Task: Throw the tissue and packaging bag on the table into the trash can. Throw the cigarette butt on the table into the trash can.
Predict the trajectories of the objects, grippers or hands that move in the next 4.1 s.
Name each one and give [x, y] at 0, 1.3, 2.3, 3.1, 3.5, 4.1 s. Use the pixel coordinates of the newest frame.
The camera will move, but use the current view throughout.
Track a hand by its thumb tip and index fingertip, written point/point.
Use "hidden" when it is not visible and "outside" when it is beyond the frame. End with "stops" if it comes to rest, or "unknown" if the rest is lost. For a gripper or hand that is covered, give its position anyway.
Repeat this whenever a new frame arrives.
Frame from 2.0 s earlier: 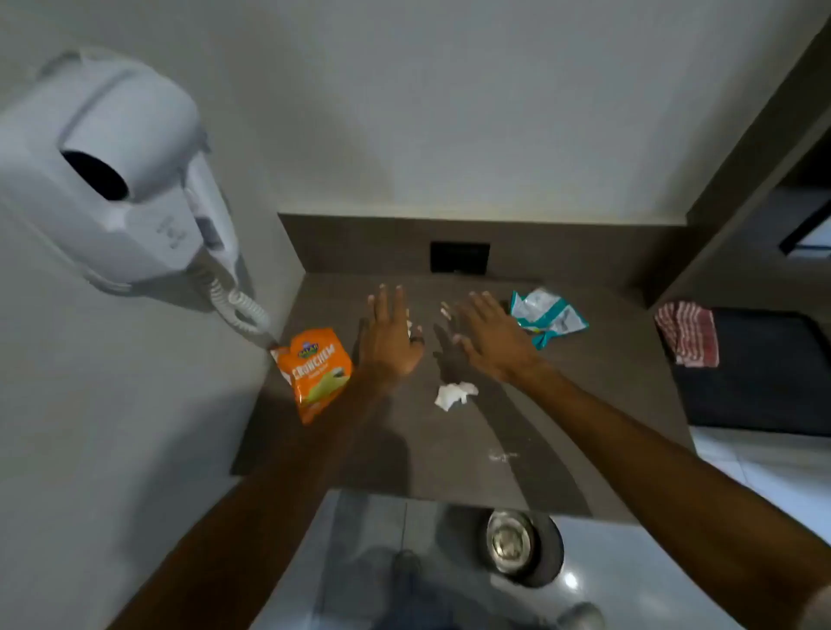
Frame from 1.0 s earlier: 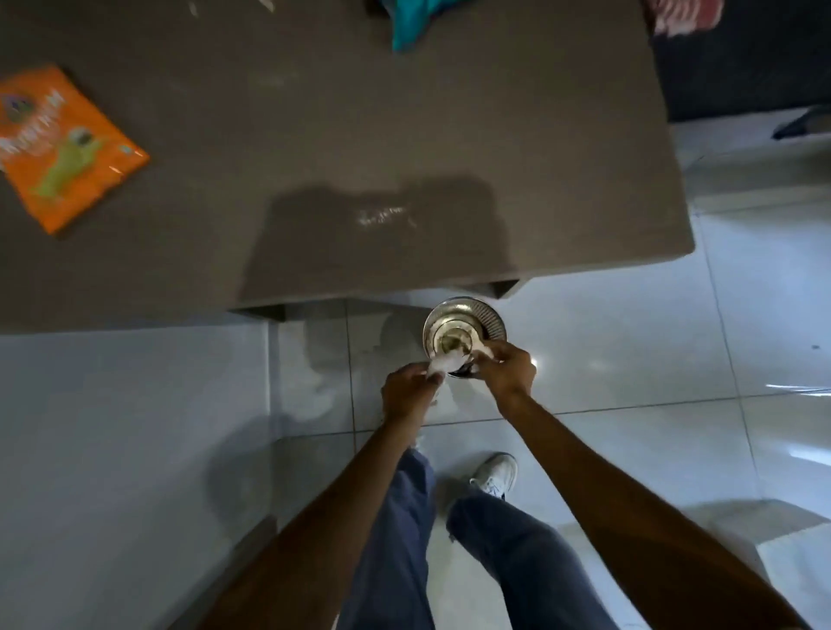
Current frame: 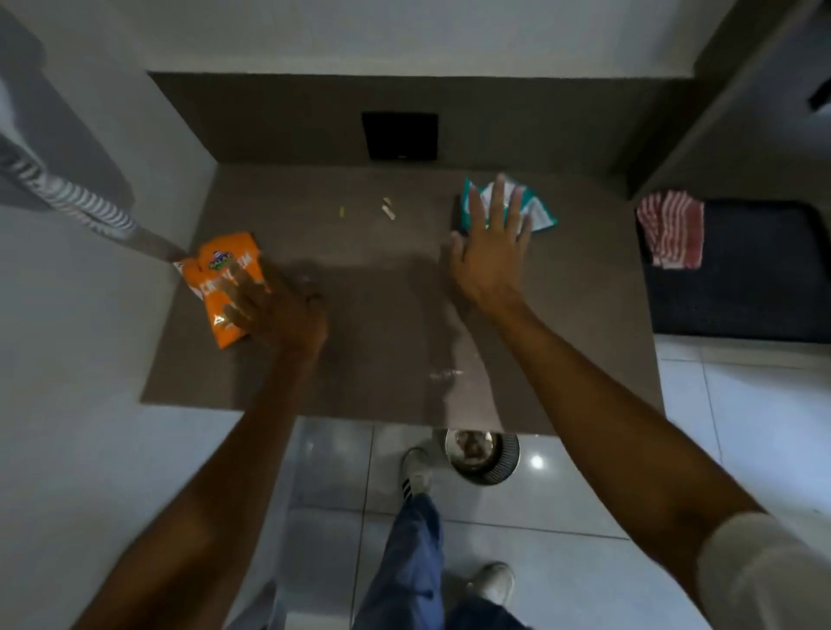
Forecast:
orange snack bag: [226, 282] [484, 478] [486, 457] stops
teal and white snack bag: [509, 207] [496, 435] hidden hidden hidden hidden
white cigarette butt: hidden hidden [313, 263] [325, 214] hidden hidden
left hand: [301, 284]/[258, 261] [481, 449]/[481, 448] [360, 352]/[338, 309] [317, 222]/[328, 217] [337, 209]/[342, 209] [468, 519]/[478, 507]
right hand: [460, 237]/[478, 193] [496, 440]/[494, 439] [446, 304]/[442, 272] [390, 218]/[385, 218] [405, 228]/[403, 228] [522, 489]/[510, 483]

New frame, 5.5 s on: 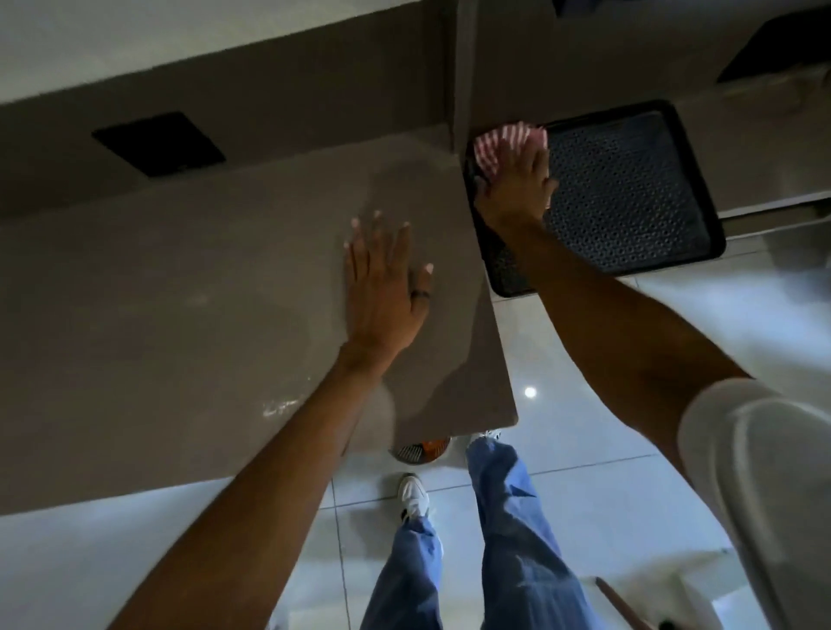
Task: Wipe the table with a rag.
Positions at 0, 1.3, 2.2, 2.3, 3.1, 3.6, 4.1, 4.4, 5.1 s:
orange snack bag: [432, 448] [432, 448] [321, 494] [308, 492] [321, 526] [383, 514] [419, 422] [419, 432] [419, 432]
red and white striped rag: [509, 147] [514, 283] [439, 298] [393, 309] [333, 397] [413, 346] [413, 346] [413, 346] [459, 305]
round metal trash can: [421, 449] [404, 442] [304, 500] [291, 500] [304, 527] [370, 512] [415, 419] [416, 433] [416, 433]
left hand: [421, 268]/[400, 227] [394, 461]/[363, 448] [304, 525]/[298, 504] [292, 528]/[282, 505] [298, 558]/[300, 531] [359, 540]/[353, 508] [400, 431]/[395, 416] [397, 447]/[379, 421] [466, 347]/[454, 319]
right hand: [482, 187]/[511, 149] [422, 445]/[433, 423] [362, 349]/[395, 308] [307, 367]/[345, 322] [291, 486]/[297, 455] [405, 503]/[409, 479] [434, 422]/[447, 414] [432, 441]/[449, 418] [456, 325]/[480, 316]

